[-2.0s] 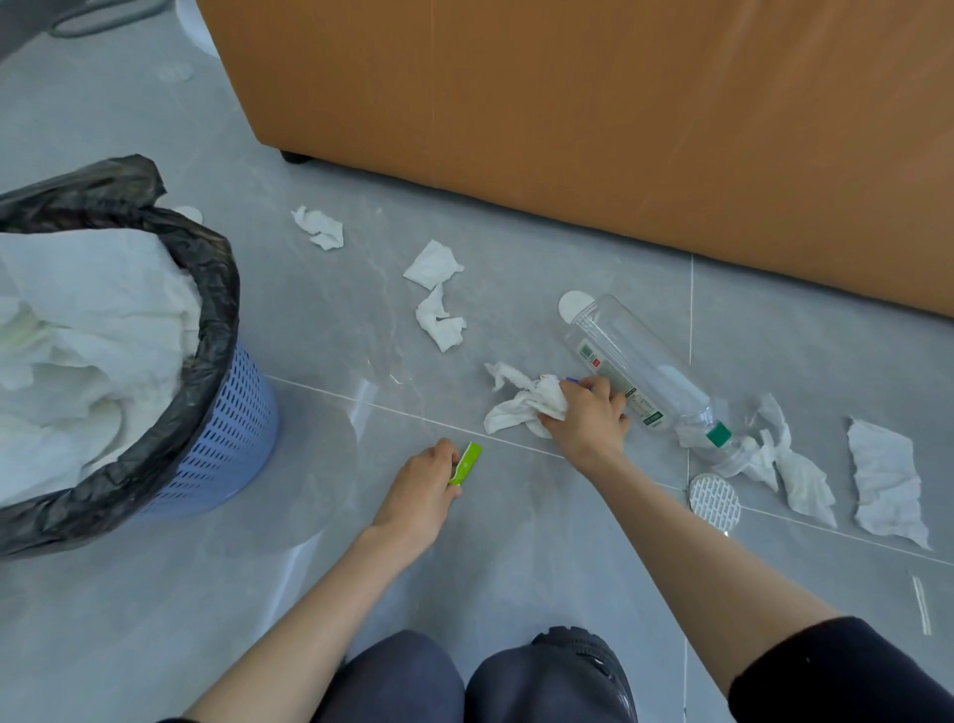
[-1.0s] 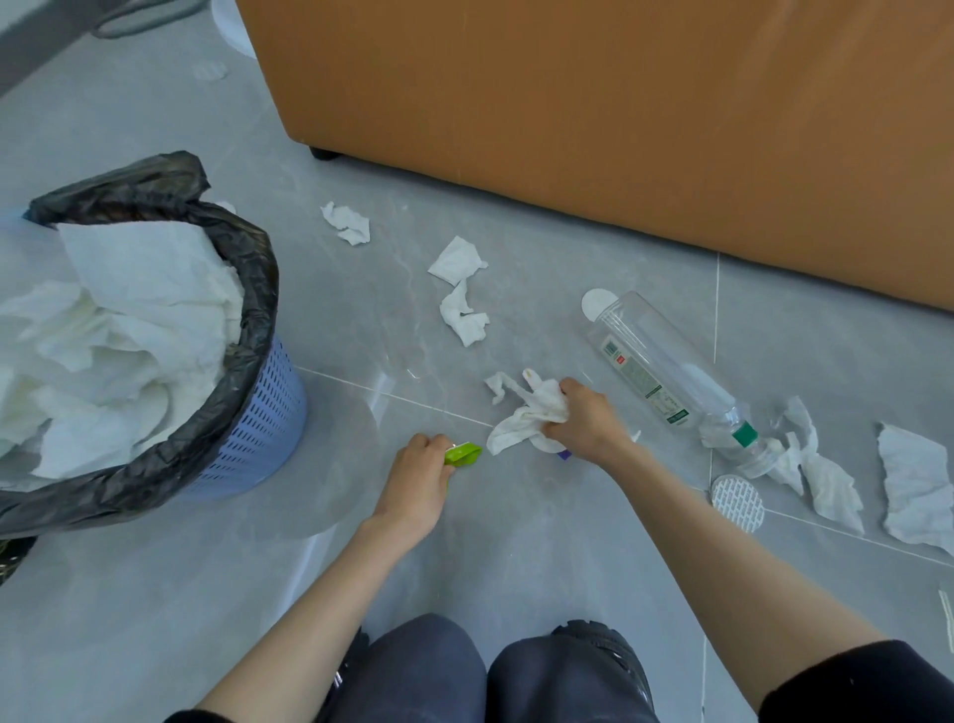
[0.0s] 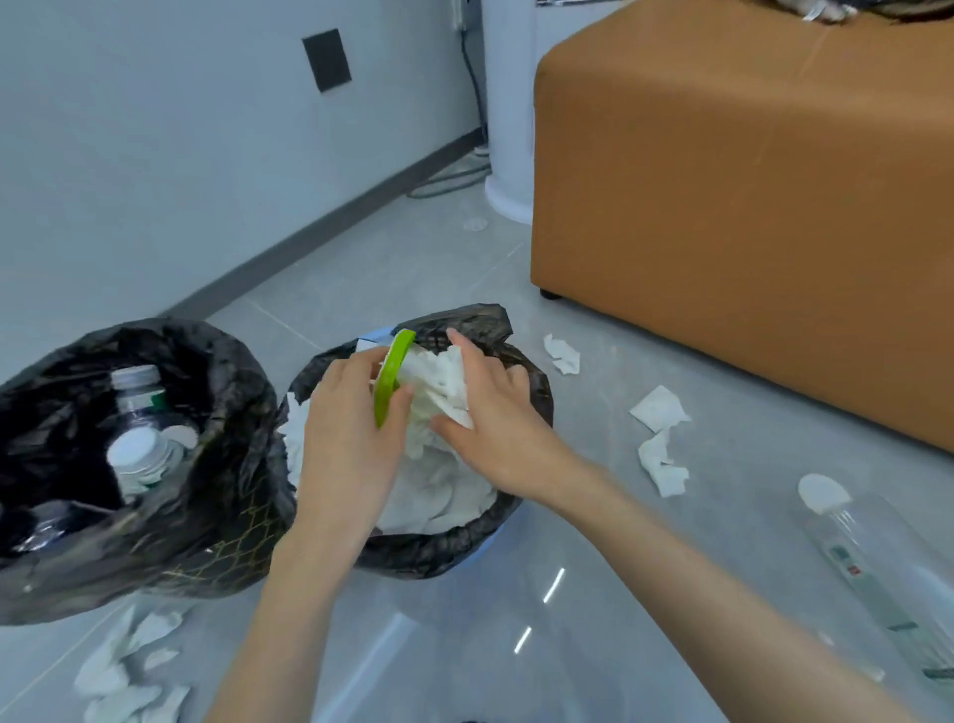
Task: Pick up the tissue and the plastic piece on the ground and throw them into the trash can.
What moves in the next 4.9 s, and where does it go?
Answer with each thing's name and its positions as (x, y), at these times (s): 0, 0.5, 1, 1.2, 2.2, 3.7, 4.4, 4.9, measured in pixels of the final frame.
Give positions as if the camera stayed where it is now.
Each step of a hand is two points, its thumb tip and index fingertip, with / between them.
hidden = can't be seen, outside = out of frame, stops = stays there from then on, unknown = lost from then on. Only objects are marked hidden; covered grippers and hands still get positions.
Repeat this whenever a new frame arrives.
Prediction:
green plastic strip: (392, 373) (446, 409) (451, 424) (455, 413) outside stops
tissue bunch with purple wrapper: (435, 382) (431, 407) hidden hidden hidden hidden hidden hidden
blue trash can with black liner: (417, 455) (417, 455) (417, 455) (417, 455) (438, 424) (947, 446) (940, 429) (940, 429)
curled tissue scrap: (662, 465) (662, 465) (662, 465) (662, 465) (662, 465) (662, 465) (662, 465) (640, 456)
left hand: (404, 378)/(396, 352) (402, 431)/(398, 390) (405, 431)/(400, 387) (404, 421)/(384, 360) (346, 435)/(313, 380) (728, 385)/(713, 333) (577, 403)/(570, 370) (484, 389)/(476, 363)
right hand: (433, 410)/(450, 328) (438, 444)/(423, 389) (439, 418)/(457, 388) (448, 422)/(458, 370) (510, 427)/(500, 410) outside (712, 452)/(707, 446) (649, 478)/(646, 446)

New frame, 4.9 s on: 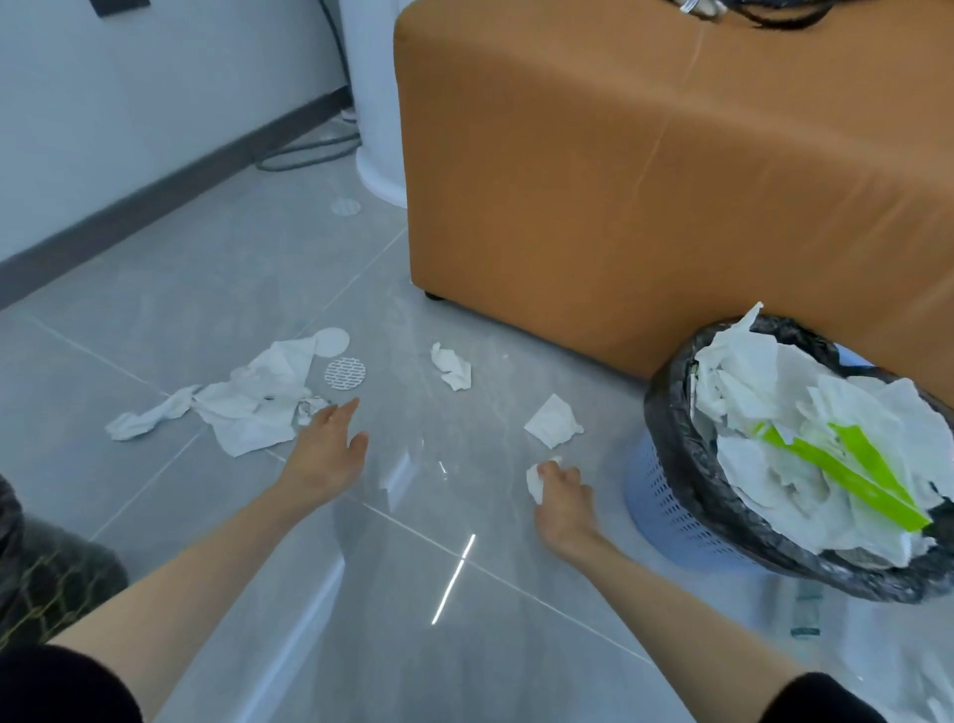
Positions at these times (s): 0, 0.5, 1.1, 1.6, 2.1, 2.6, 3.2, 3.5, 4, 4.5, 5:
curled tissue scrap: (538, 480) (532, 441) (461, 462) (516, 394) outside outside hidden hidden hidden hidden hidden
squarish tissue scrap: (553, 422) (557, 413) (465, 454) (502, 391) (908, 338) (928, 419) hidden hidden hidden hidden hidden
large white tissue: (259, 397) (259, 397) (310, 427) (372, 368) (825, 292) (791, 418) hidden hidden hidden hidden hidden
balled-up tissue: (312, 408) (312, 408) (359, 466) (361, 501) stops
left hand: (362, 428)/(351, 394) (333, 417)/(311, 368) (311, 464)/(314, 453) (403, 402)/(403, 390) (842, 368)/(834, 354) (758, 479)/(747, 483) (744, 467)/(746, 411) (740, 468)/(748, 402) (721, 455)/(730, 399) (708, 312)/(734, 257) (390, 323)/(393, 276)
right hand: (548, 504)/(544, 466) (529, 441)/(535, 439) (469, 467)/(469, 471) (513, 406)/(513, 398) outside (953, 435)/(951, 405) (782, 488)/(757, 475) (770, 501)/(738, 499) (774, 508)/(725, 507) (851, 396)/(791, 412) (565, 346)/(524, 351)

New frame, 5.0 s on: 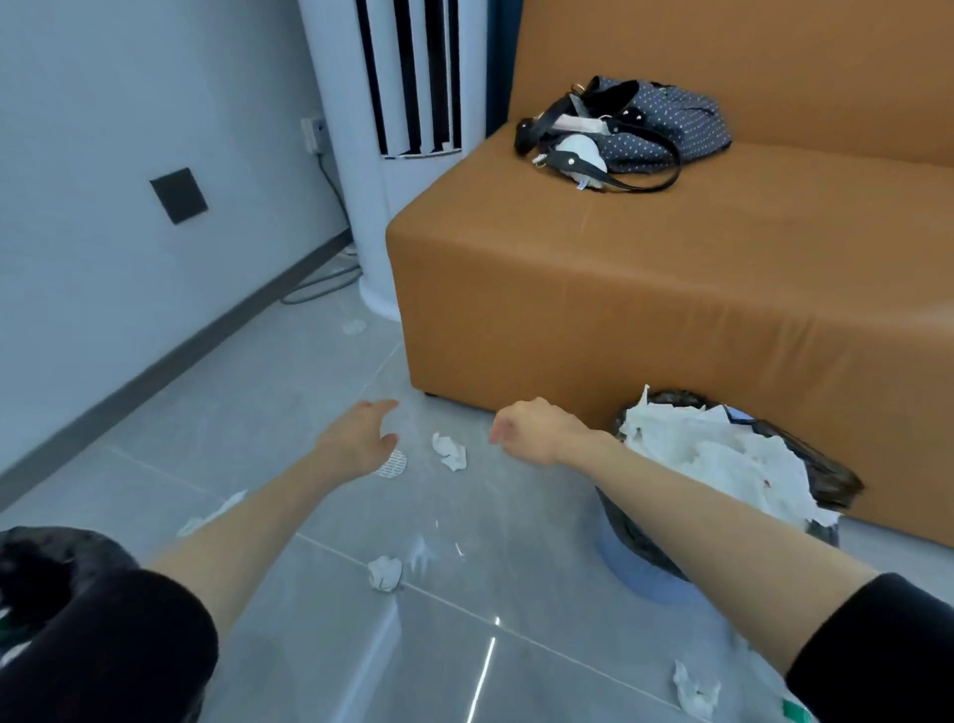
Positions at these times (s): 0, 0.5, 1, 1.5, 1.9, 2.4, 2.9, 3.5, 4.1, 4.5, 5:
small crumpled tissue: (449, 452) (449, 452) (449, 452) (445, 496) (439, 495) (439, 494) (428, 519) (396, 622) (381, 669) (369, 603) (371, 563)
balled-up tissue: (385, 572) (385, 572) (385, 572) (385, 572) (385, 572) (385, 572) (385, 572) (385, 572) (353, 632) (356, 563) (370, 526)
round printed seal: (392, 464) (392, 464) (392, 464) (386, 495) (374, 500) (363, 463) (374, 504) (361, 513) (301, 504) (271, 510) (280, 521)
round white seal: (346, 441) (346, 441) (346, 441) (346, 441) (346, 441) (346, 441) (372, 487) (354, 499) (290, 494) (258, 498) (266, 512)
long twisted tissue: (213, 514) (213, 514) (213, 514) (213, 514) (213, 514) (213, 514) (213, 514) (213, 514) (213, 514) (209, 518) (258, 509)
left hand: (394, 431)/(394, 396) (374, 492)/(370, 464) (402, 486)/(402, 460) (388, 502)/(383, 479) (377, 490)/(364, 478) (356, 449)/(353, 442) (371, 498)/(362, 491) (361, 506)/(345, 500) (302, 493)/(272, 486) (272, 498)/(204, 507) (274, 508)/(262, 517)
right hand: (512, 433)/(487, 439) (457, 485)/(448, 459) (444, 489)/(442, 454) (448, 497)/(446, 487) (449, 488)/(440, 487) (449, 498)/(442, 488) (432, 515)/(434, 513) (366, 600)/(368, 592) (364, 643)/(338, 619) (353, 566)/(360, 561) (364, 533)/(368, 533)

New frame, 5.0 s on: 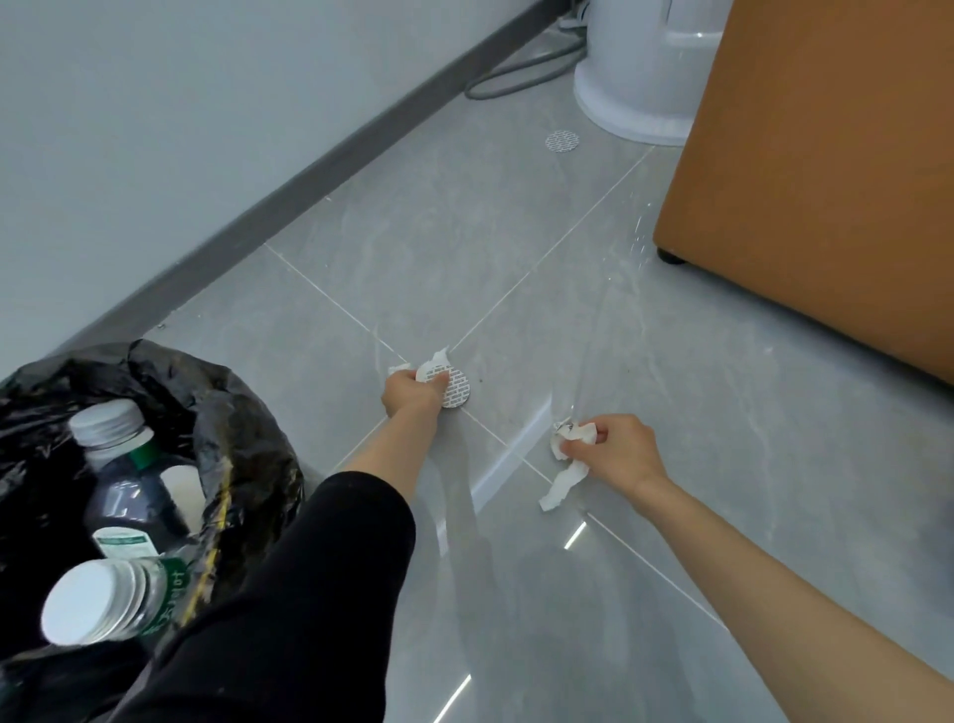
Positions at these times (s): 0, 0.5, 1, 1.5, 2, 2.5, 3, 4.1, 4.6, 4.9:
small crumpled tissue: (563, 484) (937, 413) outside outside hidden hidden hidden hidden hidden hidden
balled-up tissue: (572, 438) outside outside outside hidden hidden hidden hidden hidden hidden
round printed seal: (450, 388) (830, 266) outside outside outside outside hidden hidden hidden hidden
round white seal: (435, 373) (823, 238) outside hidden hidden hidden hidden hidden hidden hidden
long twisted tissue: (426, 365) (832, 202) outside outside hidden hidden hidden hidden hidden hidden
left hand: (446, 371)/(430, 377) (845, 249)/(814, 252) outside outside unknown
right hand: (562, 445)/(572, 449) outside outside unknown

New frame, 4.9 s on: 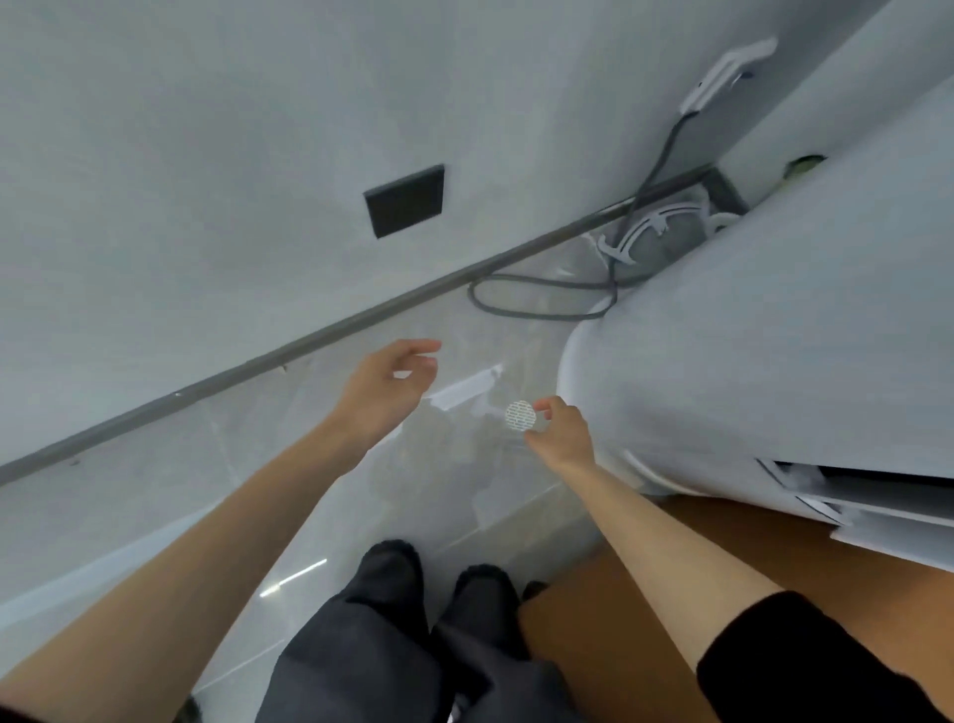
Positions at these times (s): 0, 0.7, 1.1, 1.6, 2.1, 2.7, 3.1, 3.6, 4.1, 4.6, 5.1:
round printed seal: (520, 416) (515, 424) (495, 442) outside hidden hidden hidden outside outside outside hidden
left hand: (431, 362)/(447, 344) (428, 388)/(438, 378) (345, 415)/(368, 386) unknown
right hand: (527, 432)/(533, 407) (514, 423)/(520, 416) (491, 436)/(495, 428) unknown

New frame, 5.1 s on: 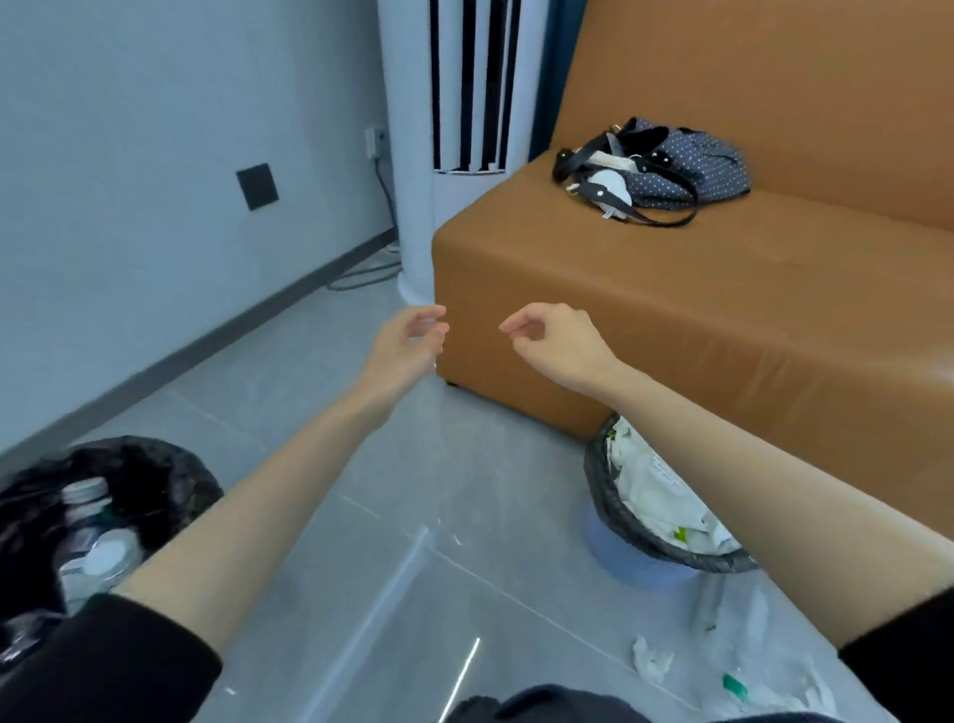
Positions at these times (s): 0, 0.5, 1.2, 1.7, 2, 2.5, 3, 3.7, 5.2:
bunch of torn tissue scraps: outside outside outside outside outside outside outside (197, 703) (705, 452)
left hand: (439, 324)/(447, 309) (100, 487)/(118, 453) outside outside outside outside outside (224, 716)/(205, 682) (720, 468)/(716, 460)
right hand: (521, 336)/(499, 328) (205, 465)/(182, 468) (160, 720)/outside (175, 719)/outside (191, 711)/outside (204, 696)/(188, 713) (219, 690)/(203, 714) (270, 646)/(255, 663) (817, 562)/(813, 547)

